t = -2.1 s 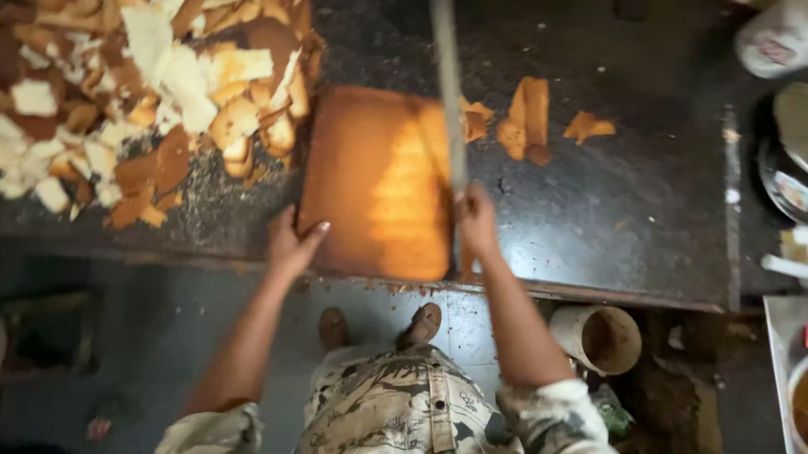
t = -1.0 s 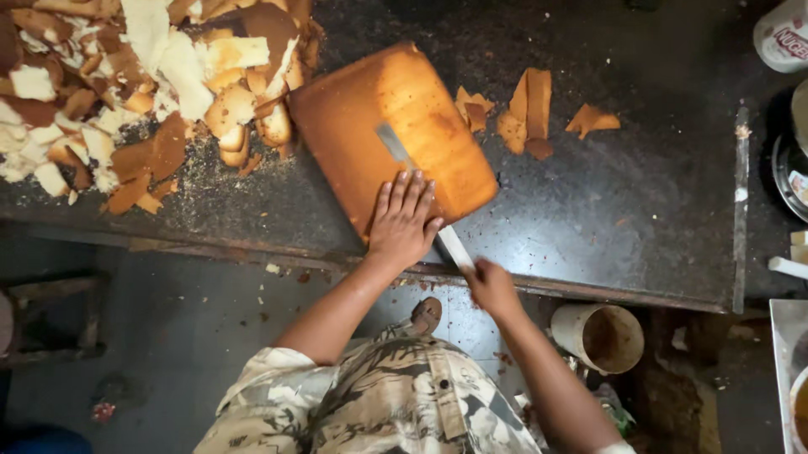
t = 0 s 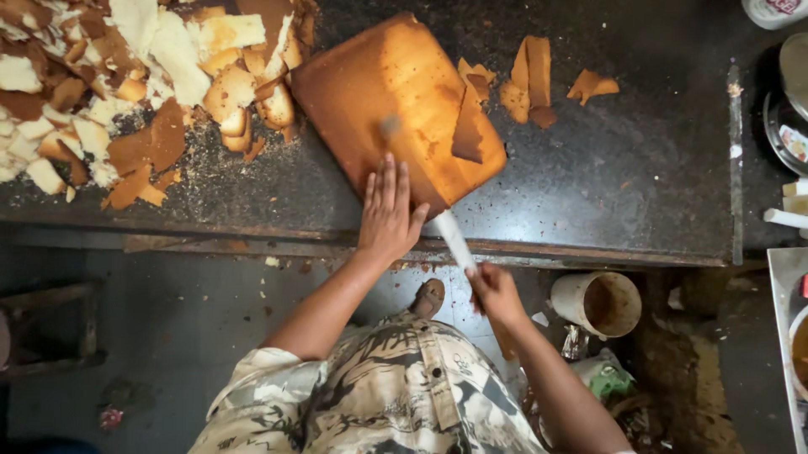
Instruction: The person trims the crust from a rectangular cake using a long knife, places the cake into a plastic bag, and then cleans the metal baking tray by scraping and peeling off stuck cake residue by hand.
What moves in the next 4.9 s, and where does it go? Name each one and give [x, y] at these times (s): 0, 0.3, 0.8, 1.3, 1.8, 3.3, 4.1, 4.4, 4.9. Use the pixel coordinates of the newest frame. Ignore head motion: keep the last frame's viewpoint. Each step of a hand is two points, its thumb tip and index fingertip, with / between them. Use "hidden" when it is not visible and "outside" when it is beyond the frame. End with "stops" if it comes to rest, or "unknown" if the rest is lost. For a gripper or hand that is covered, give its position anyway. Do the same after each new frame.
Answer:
rectangular sponge cake: [396, 120] [396, 117] [397, 122] [393, 122] [401, 130] [393, 154] [392, 148] stops
long knife with wooden handle: [446, 224] [434, 227] [418, 197] [402, 249] [497, 157] [459, 214] [424, 203] [426, 229] [391, 201]
left hand: [425, 207]/[401, 165] [417, 212]/[395, 172] [402, 221]/[377, 183] [399, 223]/[378, 183] [342, 89]/[300, 45] [435, 203]/[413, 165] [418, 212]/[395, 173] [409, 214]/[383, 174] [395, 221]/[369, 182]
right hand: [462, 268]/[465, 280] [454, 262]/[462, 276] [446, 254]/[450, 266] [432, 278]/[443, 288] [502, 210]/[511, 221] [488, 246]/[498, 259] [457, 255]/[467, 266] [456, 267]/[460, 279] [428, 250]/[440, 262]

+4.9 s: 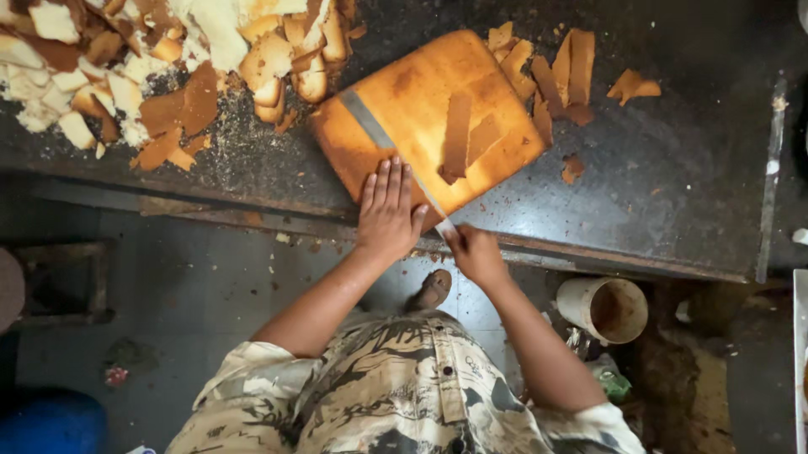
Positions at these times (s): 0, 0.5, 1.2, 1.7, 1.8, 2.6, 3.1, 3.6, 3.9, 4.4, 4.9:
rectangular sponge cake: [427, 130] [425, 129] [422, 128] [425, 138] [425, 138] [427, 140] [441, 147] [475, 119] [475, 121] [474, 123] [474, 130]
long knife with wooden handle: [418, 188] [423, 214] [402, 217] [409, 212] [409, 237] [442, 170] [551, 91] [501, 236] [482, 215] [485, 254] [474, 205]
left hand: [422, 208]/[400, 166] [410, 210]/[382, 170] [391, 214]/[361, 176] [334, 209]/[328, 190] [320, 210]/[339, 196] [336, 132]/[320, 107] [399, 205]/[365, 173] [488, 236]/[491, 195] [489, 236]/[489, 194] [476, 248]/[475, 205] [411, 214]/[402, 187]
right hand: [450, 240]/[460, 253] [451, 261]/[462, 272] [433, 267]/[447, 277] [444, 271]/[449, 285] [438, 278]/[450, 290] [474, 215]/[484, 220] [548, 157]/[551, 164] [521, 286]/[527, 299] [503, 267]/[511, 277] [502, 299]/[510, 313] [498, 273]/[501, 286]

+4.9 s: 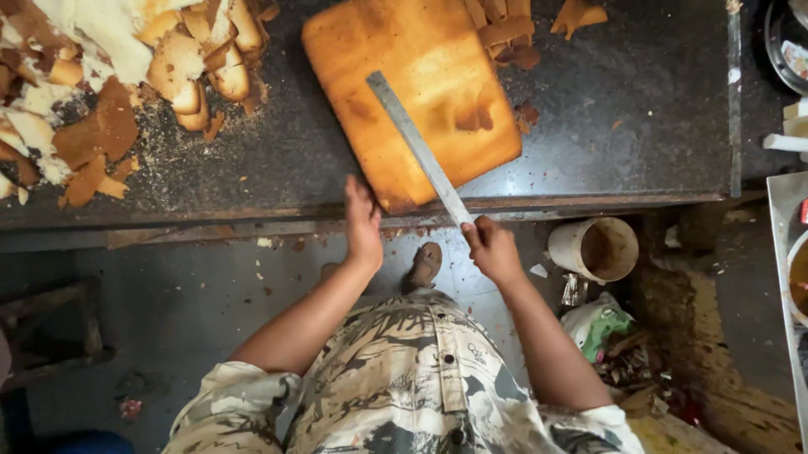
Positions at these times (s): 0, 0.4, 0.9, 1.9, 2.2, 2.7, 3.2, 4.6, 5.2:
rectangular sponge cake: [412, 95] [412, 95] [411, 88] [373, 78] [373, 73] [374, 76] [372, 80] [369, 113] [368, 105]
long knife with wooden handle: [433, 172] [399, 189] [491, 130] [462, 111] [486, 100] [462, 104] [480, 39] outside [566, 57]
left hand: [363, 196]/[352, 169] [316, 189]/[355, 174] [397, 183]/[374, 148] [465, 112]/[458, 72] [463, 106]/[447, 63] [467, 105]/[457, 65] [352, 132]/[302, 120] [306, 157]/[269, 129] [456, 117]/[437, 76]
right hand: [470, 236]/[477, 248] [436, 243]/[449, 249] [518, 182]/[529, 194] [496, 161]/[508, 174] [509, 165]/[513, 184] [496, 157]/[507, 170] [508, 86]/[519, 86] [505, 96]/[511, 89] [554, 155]/[572, 127]

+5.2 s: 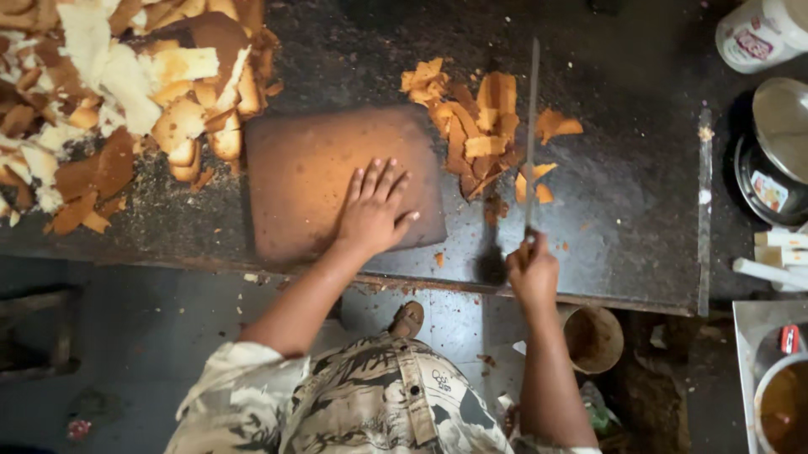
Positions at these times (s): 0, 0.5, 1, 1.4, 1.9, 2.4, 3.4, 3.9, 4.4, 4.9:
long knife with wooden handle: [530, 170] [436, 199] [436, 202] [435, 202] [440, 255] [437, 186] [439, 211] [449, 230] [433, 154] [430, 144]
left hand: [417, 211]/[406, 172] [426, 177]/[420, 140] [426, 178]/[421, 141] [427, 179]/[421, 143] [428, 177]/[423, 138] [425, 154]/[418, 117] [425, 155]/[419, 119] [426, 163]/[418, 127] [422, 146]/[415, 111] [420, 144]/[414, 111]
right hand: [515, 255]/[534, 231] [443, 278]/[452, 249] [446, 285]/[451, 276] [448, 286]/[456, 276] [450, 317]/[458, 311] [445, 278]/[454, 243] [448, 283]/[456, 248] [455, 313]/[467, 297] [444, 225]/[447, 209] [443, 214]/[444, 197]

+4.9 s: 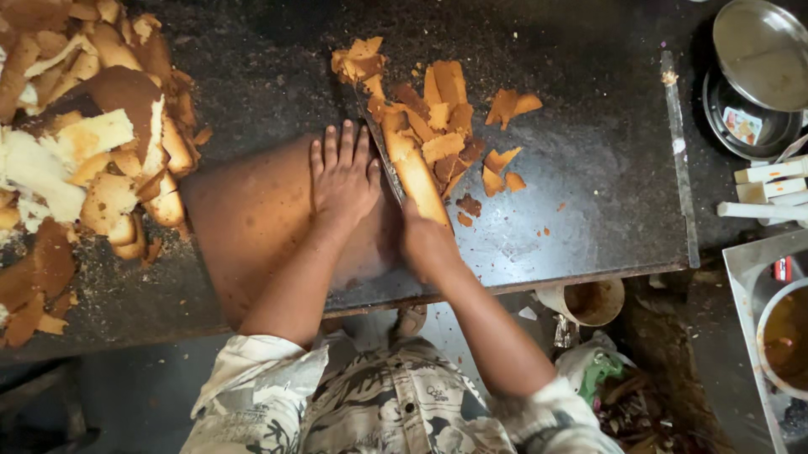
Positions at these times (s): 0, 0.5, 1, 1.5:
long knife with wooden handle: [385, 161] [393, 174] [411, 235] [405, 217]
left hand: [375, 163]/[361, 128] [378, 163]/[365, 127] [397, 223]/[383, 186] [403, 238]/[389, 199]
right hand: [415, 230]/[413, 211] [424, 250]/[420, 235] [447, 310]/[438, 278] [442, 304]/[439, 279]

